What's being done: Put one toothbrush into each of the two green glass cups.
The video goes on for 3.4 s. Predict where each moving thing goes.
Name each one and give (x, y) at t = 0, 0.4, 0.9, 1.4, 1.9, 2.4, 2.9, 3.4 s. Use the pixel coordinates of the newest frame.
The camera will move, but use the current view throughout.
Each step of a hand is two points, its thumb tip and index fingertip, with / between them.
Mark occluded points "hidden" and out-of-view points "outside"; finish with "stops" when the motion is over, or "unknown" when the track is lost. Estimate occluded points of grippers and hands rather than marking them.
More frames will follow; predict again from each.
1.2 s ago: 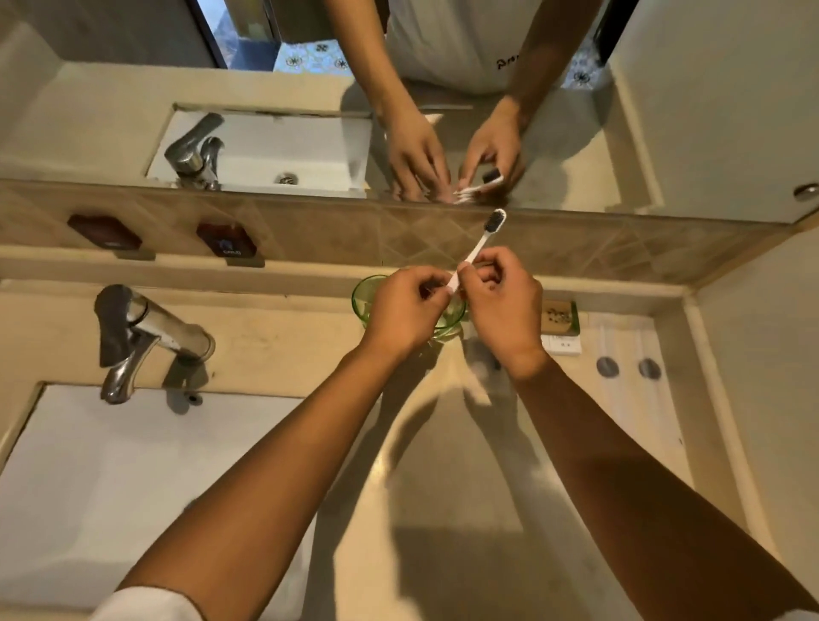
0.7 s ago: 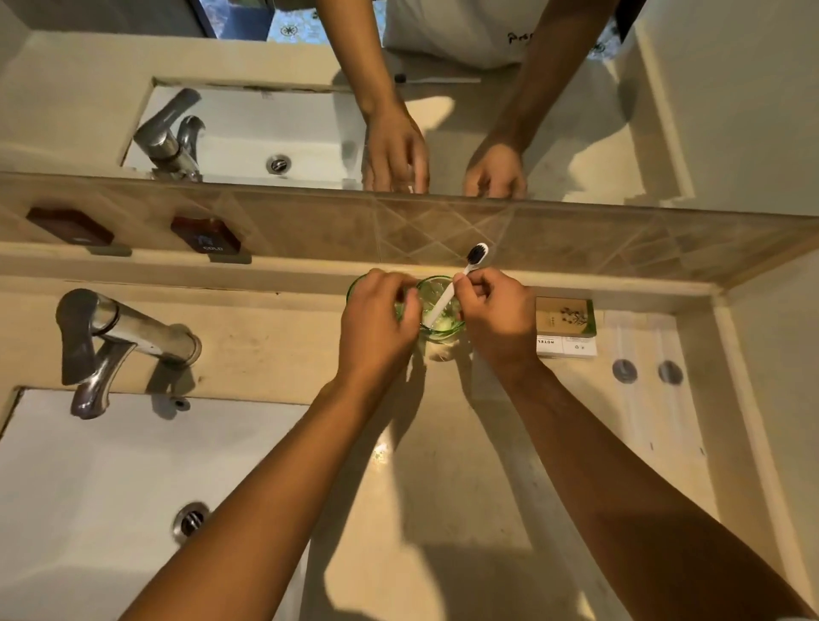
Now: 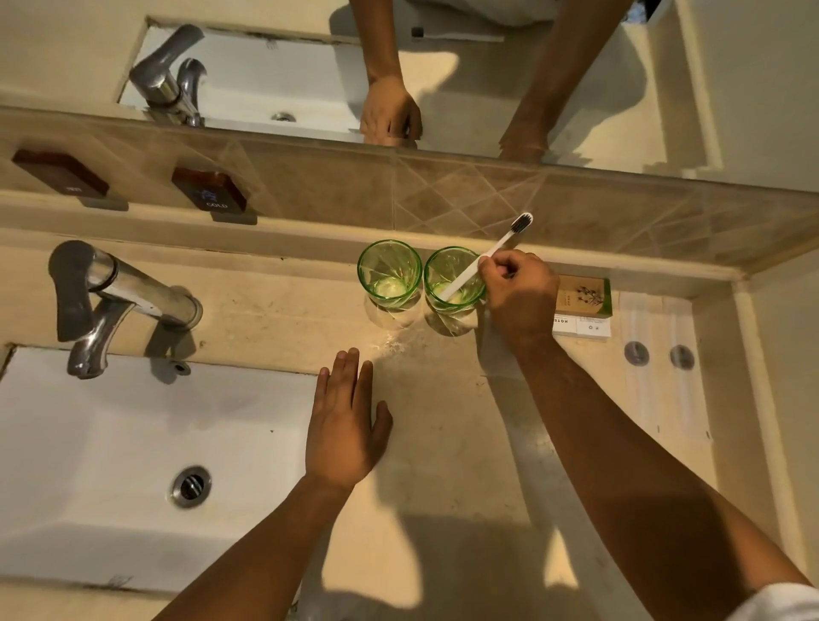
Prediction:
white toothbrush with dark bristles: hidden outside outside (421, 595) (391, 319) (370, 237) (386, 252) (404, 254)
left hand: (379, 403)/(365, 367) (376, 404)/(362, 368) (373, 413)/(371, 387) (374, 410)/(370, 388) (376, 407)/(374, 377) stops
right hand: (484, 257)/(483, 273) (483, 364)/(475, 374) outside/(388, 603) (427, 536)/(428, 540) (417, 305)/(411, 297) (391, 230)/(394, 226) (407, 237)/(409, 248) (425, 239)/(425, 254)

